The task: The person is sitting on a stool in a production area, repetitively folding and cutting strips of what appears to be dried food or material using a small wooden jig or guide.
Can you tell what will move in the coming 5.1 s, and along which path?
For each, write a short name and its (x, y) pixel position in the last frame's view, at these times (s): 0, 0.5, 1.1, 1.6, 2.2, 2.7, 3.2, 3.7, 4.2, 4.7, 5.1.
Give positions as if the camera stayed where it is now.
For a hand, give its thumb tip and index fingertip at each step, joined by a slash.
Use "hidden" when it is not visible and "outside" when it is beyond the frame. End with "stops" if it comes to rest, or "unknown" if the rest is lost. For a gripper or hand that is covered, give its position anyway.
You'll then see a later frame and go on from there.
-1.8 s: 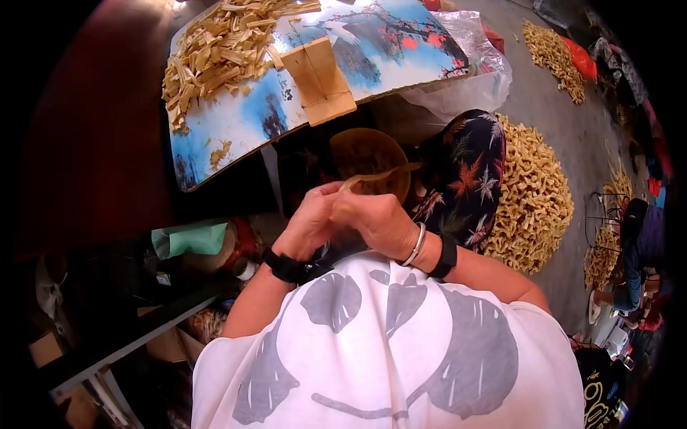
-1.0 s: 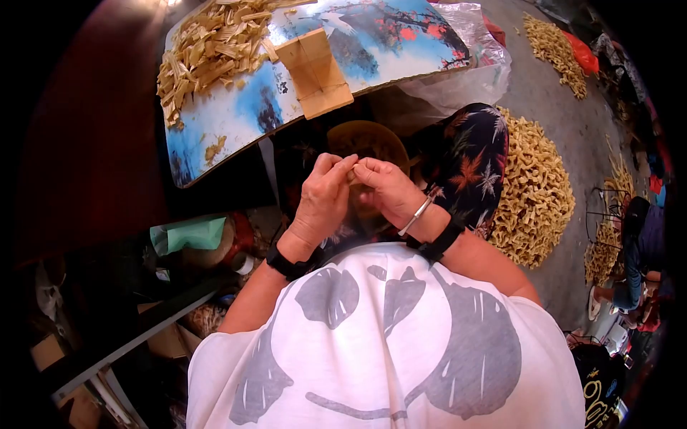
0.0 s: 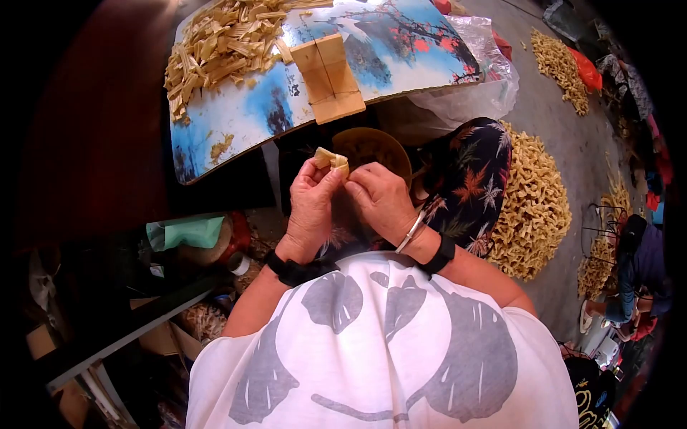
long pale yellow tofu skin strip: (336, 164) (360, 159) (337, 167) (320, 61) (320, 129) (380, 176) (361, 188) (354, 175) (345, 161) (343, 157) (358, 162)
left hand: (340, 169)/(334, 156) (352, 180)/(349, 167) (322, 171)/(326, 176) (303, 66)/(304, 70) (316, 125)/(320, 117) (358, 185)/(363, 186) (348, 179)/(357, 169) (338, 175)/(341, 170) (320, 160)/(320, 153) (349, 171)/(351, 158) (353, 168)/(355, 151)
right hand: (351, 182)/(356, 179) (351, 164)/(360, 159) (345, 149)/(348, 144) (343, 51)/(350, 50) (354, 152)/(352, 142) (348, 214)/(349, 208) (359, 166)/(359, 169) (361, 167)/(352, 175) (366, 171)/(363, 176) (360, 146)/(362, 141) (359, 147)/(357, 145)

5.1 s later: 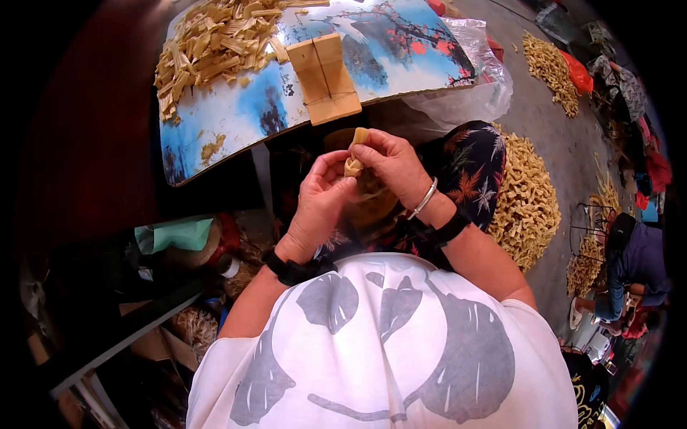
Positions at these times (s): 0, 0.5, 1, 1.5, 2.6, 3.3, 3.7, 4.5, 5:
long pale yellow tofu skin strip: (353, 164) (353, 165) (353, 162) (349, 177) (345, 185) (320, 59) (299, 136) (355, 177) (355, 191)
left hand: (349, 170)/(351, 153) (346, 175)/(346, 161) (340, 166)/(345, 156) (351, 183)/(350, 171) (337, 189)/(342, 201) (306, 62)/(306, 68) (284, 97)/(296, 95) (346, 191)/(352, 190) (343, 186)/(354, 164)
right hand: (355, 149)/(352, 146) (359, 169)/(359, 159) (365, 162)/(361, 150) (356, 165)/(354, 164) (349, 172)/(351, 171) (342, 49)/(347, 46) (348, 118)/(354, 110) (354, 210)/(347, 206) (354, 180)/(351, 180)

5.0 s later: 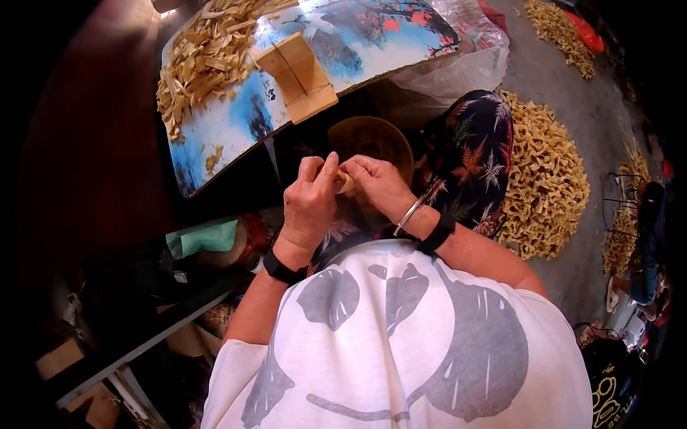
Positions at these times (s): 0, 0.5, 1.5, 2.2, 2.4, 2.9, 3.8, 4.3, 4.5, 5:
long pale yellow tofu skin strip: (345, 181) (345, 166) (341, 158) (342, 161) (333, 176) (284, 90) (316, 122) (353, 171) (352, 169) (340, 178)
left hand: (331, 178)/(336, 155) (330, 165)/(333, 152) (353, 174)/(350, 159) (329, 168)/(331, 165) (324, 180)/(333, 178) (272, 106)/(278, 110) (309, 138)/(315, 133) (338, 183)/(340, 170) (332, 182)/(340, 166) (328, 177)/(341, 155)
right hand: (343, 170)/(343, 171) (353, 160)/(342, 166) (344, 151)/(343, 147) (330, 172)/(331, 166) (333, 164)/(337, 161) (303, 54)/(310, 64) (317, 136)/(319, 129) (353, 180)/(349, 172) (352, 163)/(354, 158) (342, 171)/(336, 180)

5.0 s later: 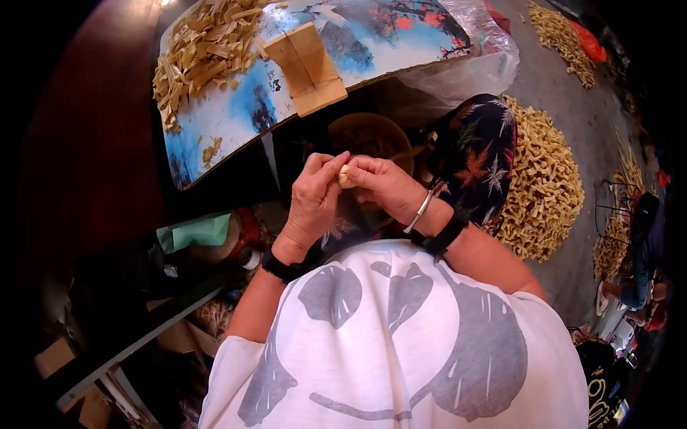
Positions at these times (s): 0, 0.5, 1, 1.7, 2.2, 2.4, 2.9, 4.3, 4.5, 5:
long pale yellow tofu skin strip: (346, 176) (339, 164) (317, 156) (338, 162) (292, 51) (320, 126) (327, 121) (347, 177) (346, 163) (336, 160)
left hand: (333, 174)/(348, 152) (324, 162)/(324, 161) (330, 163)/(335, 157) (328, 175)/(338, 189) (278, 61)/(278, 66) (270, 63)/(275, 65) (322, 133)/(322, 122) (338, 172)/(344, 155) (340, 173)/(338, 167) (331, 163)/(331, 151)
right hand: (348, 169)/(341, 177) (352, 164)/(353, 172) (344, 161)/(349, 155) (334, 133)/(343, 135) (310, 34)/(323, 41) (316, 51)/(324, 48) (326, 137)/(333, 126) (352, 165)/(344, 178) (353, 156)/(344, 166) (352, 169)/(356, 170)

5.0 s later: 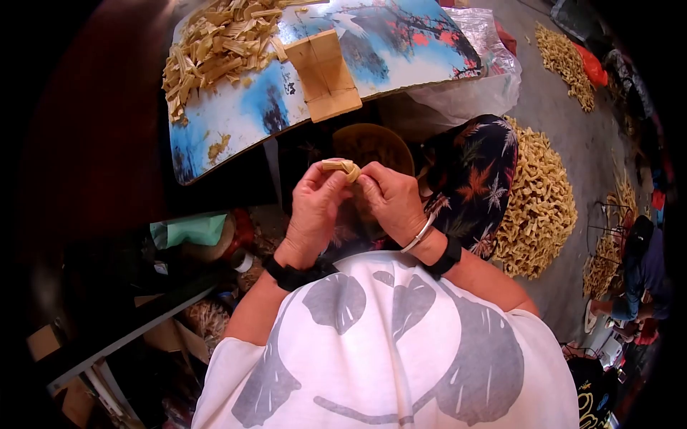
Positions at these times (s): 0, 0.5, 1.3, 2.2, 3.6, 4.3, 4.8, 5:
long pale yellow tofu skin strip: (346, 168) (351, 179) (344, 179) (341, 163) (344, 157) (356, 185) (358, 189) (355, 175)
left hand: (341, 170)/(341, 159) (345, 177)/(349, 166) (337, 189)/(339, 178) (332, 169)/(336, 170) (310, 164)/(328, 172) (340, 187)/(351, 166) (343, 180)/(357, 167) (344, 178)/(356, 164)
right hand: (361, 178)/(364, 179) (352, 160)/(355, 159) (345, 164)/(348, 161) (347, 148)/(351, 150) (342, 166)/(343, 157) (358, 174)/(360, 172) (359, 177)/(359, 177) (356, 176)/(350, 175)

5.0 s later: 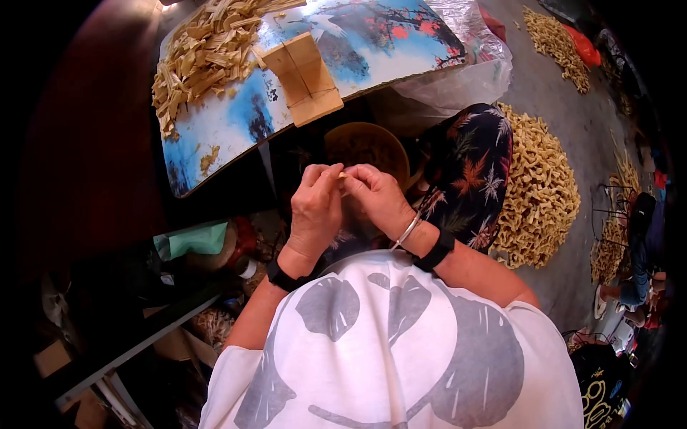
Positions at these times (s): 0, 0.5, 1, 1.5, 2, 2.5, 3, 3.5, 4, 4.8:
long pale yellow tofu skin strip: (342, 176) (336, 167) (305, 161) (332, 165) (312, 141) (313, 144) (327, 132) (358, 145) (338, 179) (330, 172)
left hand: (332, 180)/(342, 165) (325, 170)/(327, 170) (319, 165)/(319, 151) (325, 176)/(334, 182) (305, 156)/(311, 155) (275, 72)/(276, 77) (321, 145)/(322, 135) (335, 187)/(339, 179) (323, 180)/(333, 158) (304, 167)/(302, 167)
right hand: (344, 177)/(338, 177) (341, 169)/(342, 169) (332, 184)/(339, 174) (330, 150)/(337, 152) (324, 113)/(321, 117) (317, 59)/(324, 54) (313, 143)/(316, 127) (341, 189)/(343, 184) (340, 176)/(337, 179) (346, 177)/(353, 175)

